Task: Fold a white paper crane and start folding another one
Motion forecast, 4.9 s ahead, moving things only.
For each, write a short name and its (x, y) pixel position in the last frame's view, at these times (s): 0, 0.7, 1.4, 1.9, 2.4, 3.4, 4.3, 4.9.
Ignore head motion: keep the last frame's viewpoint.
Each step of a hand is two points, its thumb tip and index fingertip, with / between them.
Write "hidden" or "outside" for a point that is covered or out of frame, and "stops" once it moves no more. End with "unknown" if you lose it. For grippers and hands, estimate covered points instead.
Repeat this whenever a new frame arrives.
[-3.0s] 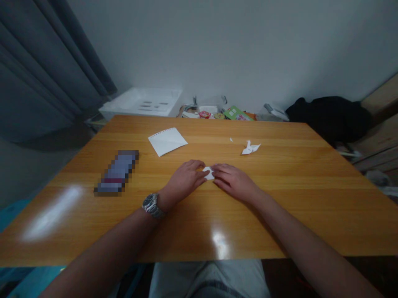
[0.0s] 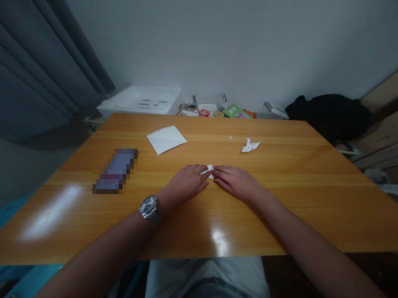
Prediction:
left hand: (209, 183)/(213, 173) (203, 186)/(208, 176) (209, 181)/(212, 173) (209, 178)/(211, 173) (209, 176)/(211, 173) (210, 171)/(211, 166) (210, 179)/(211, 176) (212, 179)/(210, 179)
right hand: (217, 180)/(209, 174) (224, 180)/(213, 175) (223, 179)/(214, 173) (220, 177)/(216, 176) (220, 177)/(216, 175) (219, 169)/(218, 172) (216, 179)/(214, 178) (216, 180)/(215, 179)

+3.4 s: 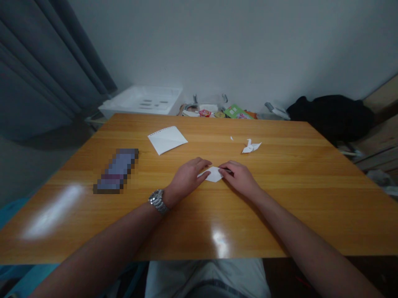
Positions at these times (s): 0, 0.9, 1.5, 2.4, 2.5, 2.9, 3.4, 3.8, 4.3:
left hand: (210, 172)/(211, 166) (210, 180)/(211, 177) (212, 180)/(210, 180) (212, 179)/(212, 179) (213, 179)/(212, 179) (212, 177)/(212, 178) (212, 174)/(211, 175) (210, 173)/(210, 174) (208, 180)/(211, 177)
right hand: (220, 170)/(218, 172) (216, 180)/(215, 178) (216, 180)/(215, 180) (216, 178)/(217, 180) (216, 178)/(217, 180) (216, 178)/(216, 179) (216, 178)/(214, 178) (219, 178)/(213, 178) (221, 178)/(212, 177)

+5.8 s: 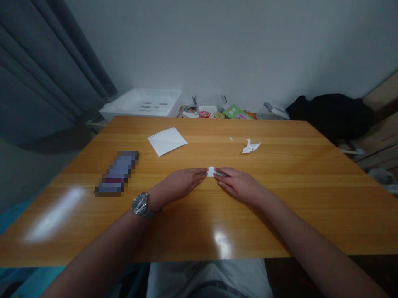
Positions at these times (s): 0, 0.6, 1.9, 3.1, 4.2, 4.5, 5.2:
left hand: (203, 181)/(210, 177) (206, 184)/(212, 177) (207, 186)/(212, 173) (210, 182)/(212, 177) (211, 180)/(211, 178) stops

